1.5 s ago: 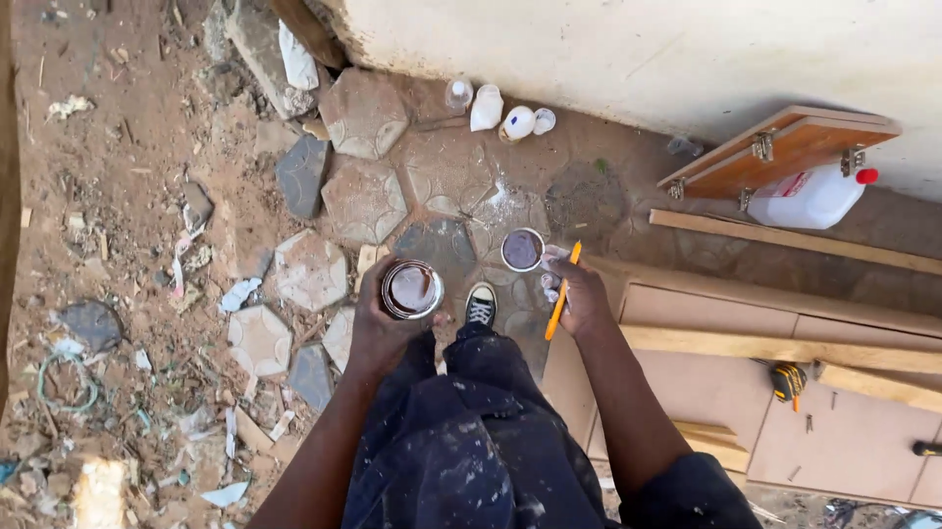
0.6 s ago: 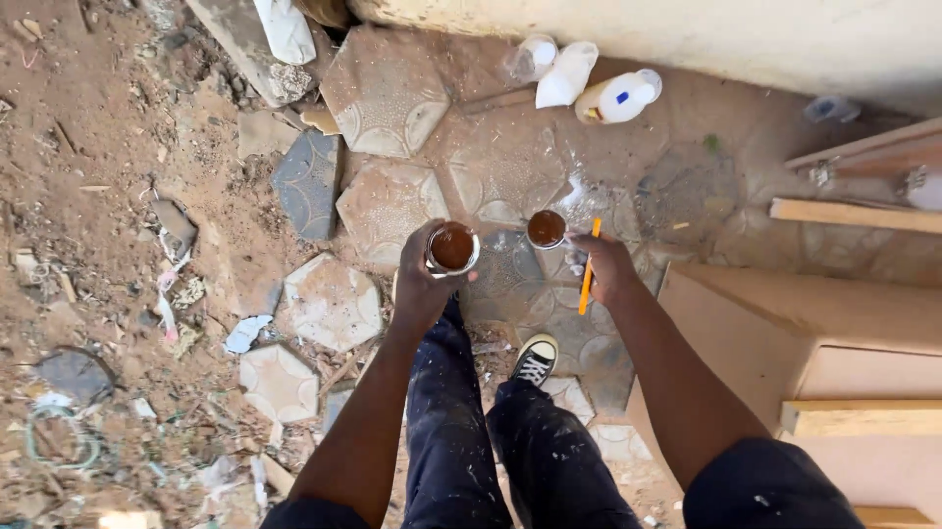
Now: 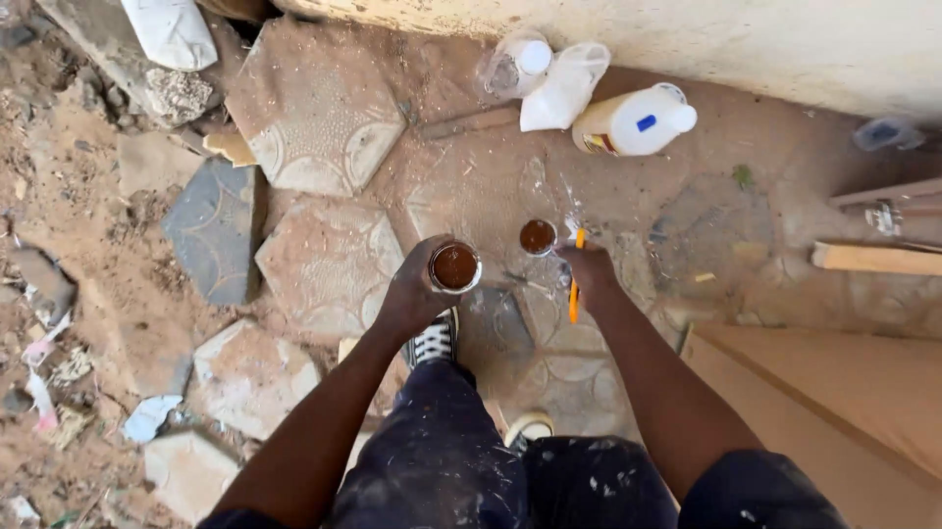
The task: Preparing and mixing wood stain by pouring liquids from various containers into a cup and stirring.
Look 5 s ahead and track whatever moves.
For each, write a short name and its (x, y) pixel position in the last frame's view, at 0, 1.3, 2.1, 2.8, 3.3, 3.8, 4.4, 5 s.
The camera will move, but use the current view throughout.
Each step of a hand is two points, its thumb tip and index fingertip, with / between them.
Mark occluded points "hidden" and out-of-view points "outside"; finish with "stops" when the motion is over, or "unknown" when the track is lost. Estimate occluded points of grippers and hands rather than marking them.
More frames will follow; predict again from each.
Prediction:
open metal can of brown stain: (453, 267) (472, 191) (472, 191) (472, 191) (472, 191) (472, 191) (483, 201) (477, 248)
small round stain-coated lid: (537, 235) (530, 172) stops
orange utility knife: (575, 276) (550, 221) stops
white plastic cup: hidden hidden (671, 121) (484, 242) (408, 239) (393, 253) (386, 253) (422, 250)
thin metal stirring rod: hidden (516, 278) (657, 133) (501, 253) (522, 180) (505, 193) hidden hidden
left hand: (471, 295)/(451, 237) (525, 279)/(511, 255) (590, 270)/(584, 227) (402, 202)/(449, 183) (352, 198)/(387, 198) (343, 204)/(380, 208) (332, 217)/(375, 217) (362, 210)/(416, 203)
right hand: (557, 251)/(562, 251) (528, 282)/(532, 276) (646, 144)/(654, 127) (491, 264)/(483, 243) (504, 193)/(512, 170) (476, 229)/(492, 168) (475, 234)/(492, 183) (468, 277)/(480, 213)

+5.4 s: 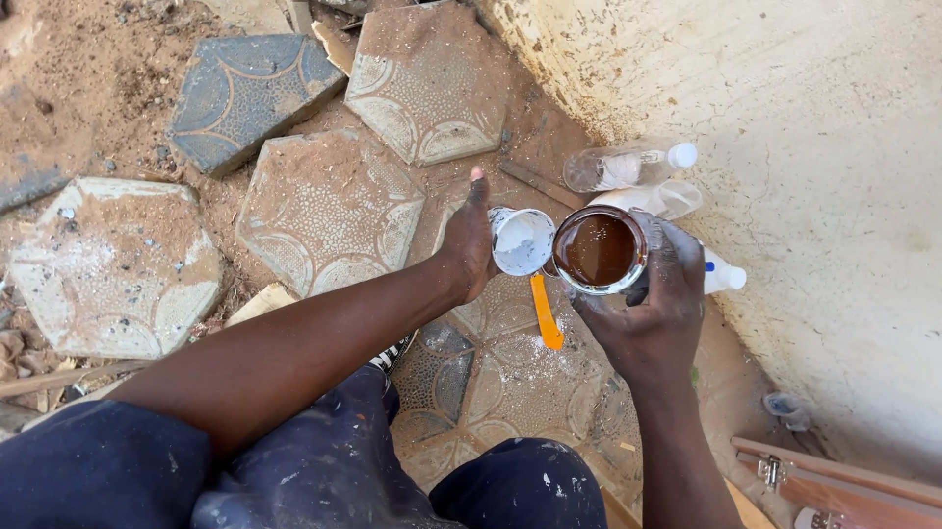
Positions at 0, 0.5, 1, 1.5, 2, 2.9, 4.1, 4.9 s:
open metal can of brown stain: (599, 251) (608, 245) (623, 241) (607, 236) (577, 248) (603, 244) (593, 221) (553, 234)
white plastic cup: (521, 241) (529, 242) (532, 237) (539, 201) (527, 191) (538, 207) (531, 192) (511, 181)
left hand: (467, 172)/(508, 212) (477, 175)/(518, 217) (477, 164)/(523, 206) (490, 154)/(509, 184) (493, 145)/(495, 162) (498, 165)/(513, 193) (499, 162)/(505, 174) (467, 148)/(484, 173)
right hand: (567, 278)/(640, 219) (569, 268)/(647, 211) (578, 262)/(659, 215) (560, 255)/(652, 226) (538, 265)/(618, 227) (561, 261)/(640, 229) (554, 233)/(631, 214) (524, 270)/(570, 228)

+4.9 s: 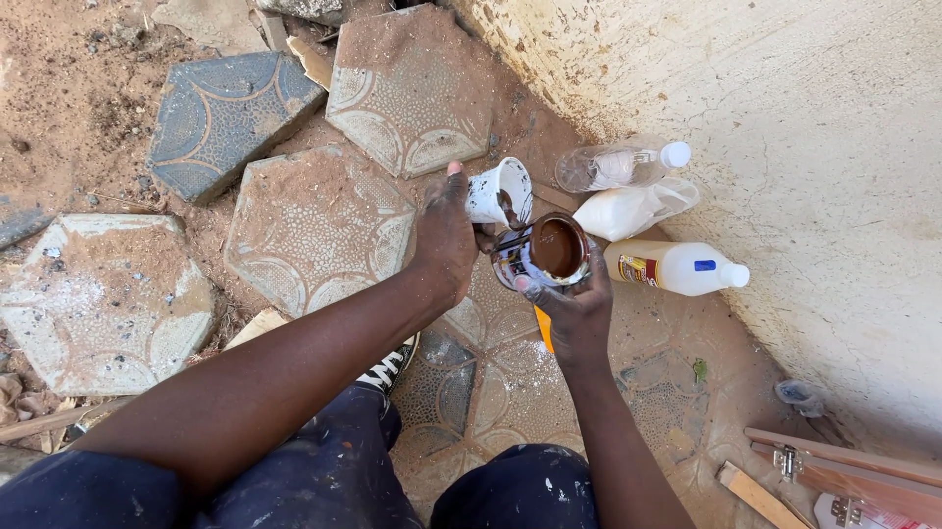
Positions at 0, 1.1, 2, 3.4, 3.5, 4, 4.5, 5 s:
white plastic cup: (499, 195) (487, 206) (488, 224) (510, 246) (515, 253) (511, 257) (517, 264) (510, 250)
thin metal stirring rod: hidden hidden (595, 266) (521, 304) (522, 285) (541, 285) (562, 276) (541, 320)
left hand: (451, 166)/(471, 189) (444, 163)/(479, 191) (463, 165)/(479, 198) (471, 190)/(497, 213) (482, 200)/(503, 223) (478, 201)/(497, 224) (492, 204)/(509, 229) (477, 186)/(494, 216)
right hand: (519, 286)/(564, 238) (503, 264)/(543, 237) (589, 283)/(597, 262) (522, 311)/(530, 322) (524, 283)/(521, 293) (560, 291)/(563, 324) (572, 275)/(574, 288) (532, 333)/(539, 309)

